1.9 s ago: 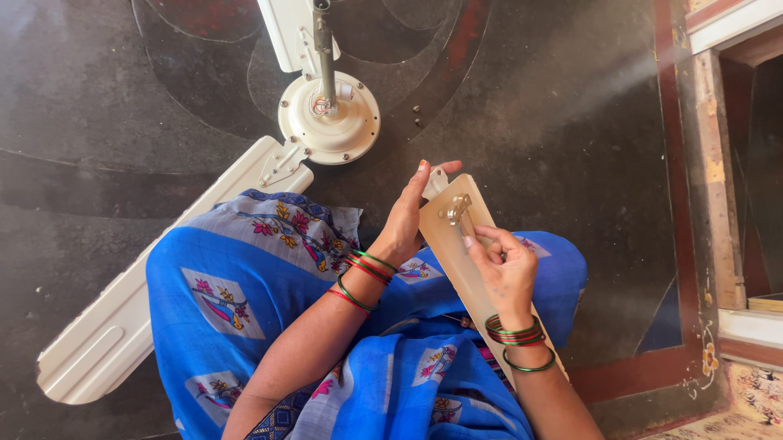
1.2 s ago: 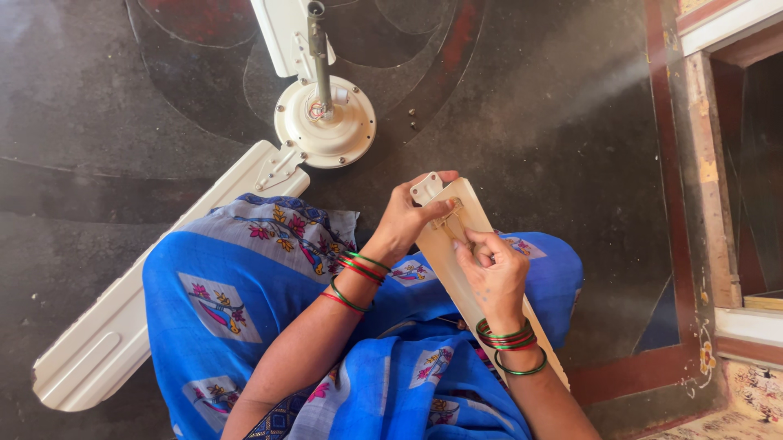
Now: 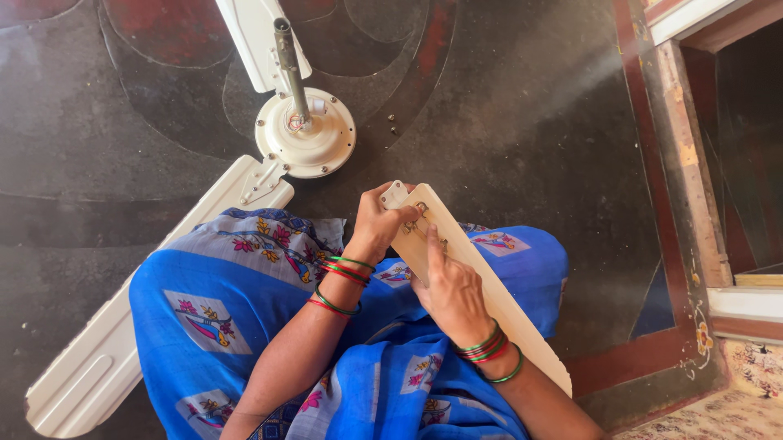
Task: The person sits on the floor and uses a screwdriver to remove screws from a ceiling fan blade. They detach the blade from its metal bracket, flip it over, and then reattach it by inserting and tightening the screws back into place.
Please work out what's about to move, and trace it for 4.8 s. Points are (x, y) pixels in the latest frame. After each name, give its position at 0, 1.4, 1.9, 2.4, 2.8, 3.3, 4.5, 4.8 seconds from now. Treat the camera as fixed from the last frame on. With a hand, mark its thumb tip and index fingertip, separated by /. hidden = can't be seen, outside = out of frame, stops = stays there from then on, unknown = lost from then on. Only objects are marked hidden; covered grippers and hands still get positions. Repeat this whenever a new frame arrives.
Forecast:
cream ceiling fan blade with white bracket: (485, 288) (503, 273) (507, 266) (505, 266) (507, 264) (508, 268) (505, 258) (501, 256)
left hand: (419, 211)/(417, 193) (429, 205)/(430, 211) (430, 208)/(432, 212) (441, 210)/(446, 208) (452, 215)/(457, 208) (453, 218)/(459, 208) (432, 191)/(447, 199) (437, 190)/(450, 205)
right hand: (413, 276)/(437, 222) (477, 227)/(461, 223) (478, 230)/(462, 225) (490, 235)/(473, 228) (503, 240)/(489, 232) (506, 242)/(490, 232) (498, 227)/(480, 214) (500, 227)/(485, 214)

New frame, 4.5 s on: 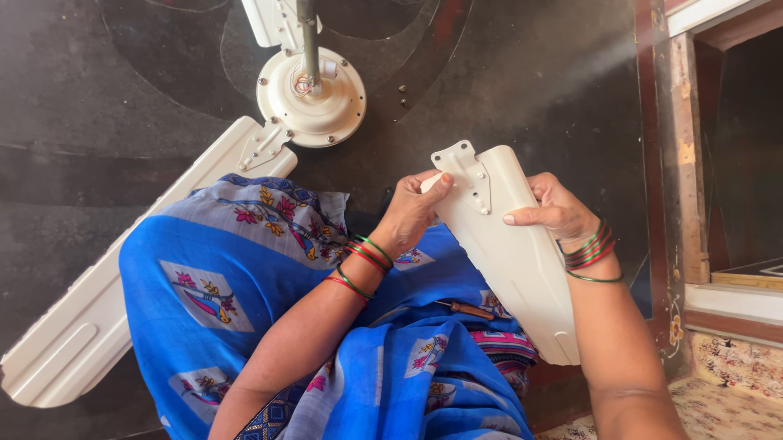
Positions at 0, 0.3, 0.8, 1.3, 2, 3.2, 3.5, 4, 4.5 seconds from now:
cream ceiling fan blade with white bracket: (517, 253) (514, 251) (512, 255) (516, 254) (500, 243) (502, 244) (502, 244) (500, 243) (505, 260)
left hand: (448, 176)/(461, 185) (454, 176)/(464, 192) (457, 183)/(470, 186) (465, 188)/(472, 188) (431, 173)/(431, 174) (449, 175)/(451, 173) (451, 174)/(453, 174) (449, 173)/(451, 171) (447, 199)/(453, 196)
right hand: (513, 220)/(494, 204) (515, 219)/(498, 204) (516, 224)/(497, 207) (518, 223)/(501, 207) (520, 164)/(504, 154) (521, 193)/(521, 184) (521, 194)/(519, 187) (522, 197)/(520, 191) (569, 220)/(567, 216)

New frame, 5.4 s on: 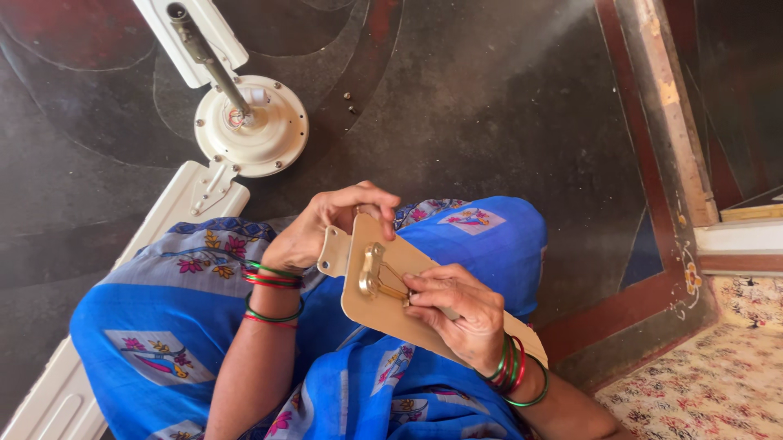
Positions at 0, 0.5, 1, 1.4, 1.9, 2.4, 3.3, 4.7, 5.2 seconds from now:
cream ceiling fan blade with white bracket: (428, 306) (418, 310) (417, 306) (415, 307) (416, 305) (416, 306) (445, 250) (441, 242) (434, 242)
gold decorative blade plate: (380, 277) (396, 267) (391, 266) (386, 267) (385, 274) (384, 271) hidden hidden hidden
left hand: (362, 255)/(394, 211) (363, 260)/(394, 191) (368, 256)/(391, 190) (367, 252)/(384, 237) (363, 256)/(374, 254) (363, 251)/(372, 249) (366, 193)/(370, 190) (372, 197)/(375, 193) (356, 187)/(358, 186)
right hand: (406, 310)/(417, 294) (425, 297)/(428, 286) (422, 302)/(426, 286) (417, 302)/(421, 286) (416, 301)/(418, 285) (428, 304)/(430, 295) (434, 186)/(434, 186) (441, 182)/(442, 183) (411, 181)/(397, 171)

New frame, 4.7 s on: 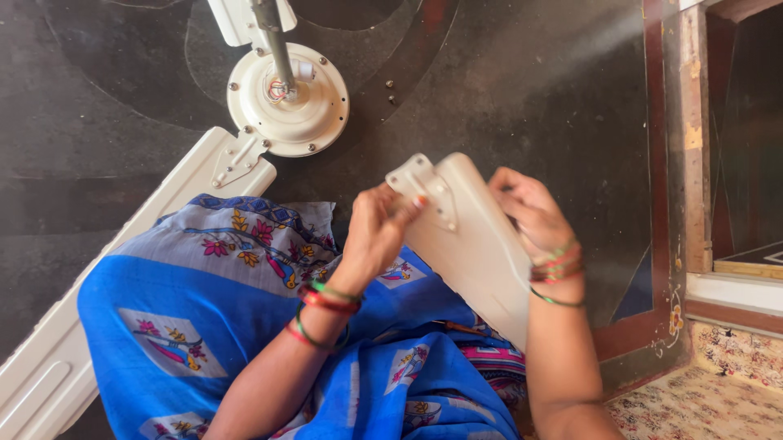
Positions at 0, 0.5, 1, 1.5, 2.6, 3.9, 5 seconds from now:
cream ceiling fan blade with white bracket: (486, 257) (474, 254) (469, 253) (463, 255) (474, 258) (463, 260) (468, 262)
left hand: (425, 200)/(425, 194) (403, 183)/(403, 181) (409, 182)/(404, 185) (414, 182)/(408, 182) stops
right hand: (492, 193)/(492, 194) (468, 190)/(456, 177) (440, 199)/(440, 191) (431, 199)/(437, 191) (440, 198)/(443, 188) (430, 203)/(431, 194) (434, 204)/(436, 197)

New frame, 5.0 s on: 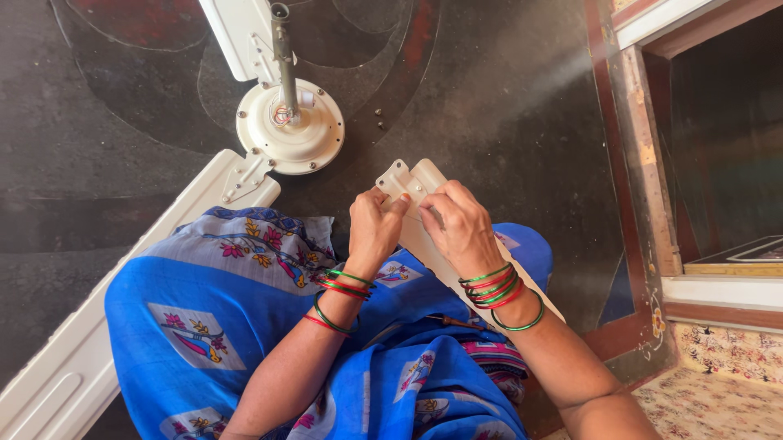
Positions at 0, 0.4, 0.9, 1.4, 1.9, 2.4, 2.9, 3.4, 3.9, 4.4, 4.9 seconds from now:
cream ceiling fan blade with white bracket: (458, 264) (457, 265) (456, 265) (457, 264) (457, 263) (458, 263) (459, 263) (490, 257) (491, 263) (472, 259) (476, 267)
left hand: (405, 195)/(399, 196) (405, 197)/(398, 199) (406, 197)/(398, 203) (407, 196)/(398, 199) (406, 196)/(397, 201) (406, 195)/(398, 198) (407, 196)/(398, 201) (401, 197)/(390, 201) (401, 200)/(389, 202) (398, 201)/(389, 203) (394, 198)/(380, 204)
right hand: (423, 211)/(424, 204) (425, 211)/(426, 204) (429, 216)/(422, 210) (427, 213)/(420, 205) (426, 213)/(426, 207) (429, 215)/(428, 206) (426, 212)/(427, 204) (430, 230)/(420, 210) (433, 236)/(420, 216) (450, 276)/(450, 272) (459, 338)/(456, 326)

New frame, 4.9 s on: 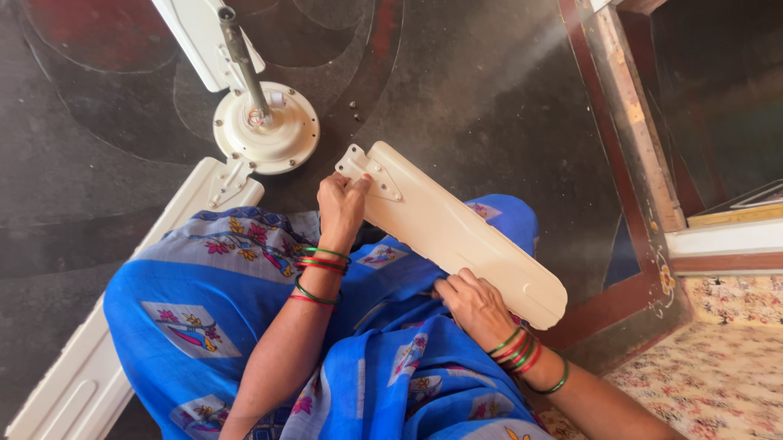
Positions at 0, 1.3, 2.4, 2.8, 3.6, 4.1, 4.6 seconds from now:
screwdriver with brown handle: (438, 295) (436, 177) (430, 171) (432, 181) (423, 181) (417, 176) (424, 176)
right hand: (446, 304)/(440, 292) (458, 182)/(434, 171) (431, 175)/(437, 170) (436, 187)/(447, 178) (437, 183)/(439, 179) (431, 173)/(437, 175) (438, 175)/(441, 170)

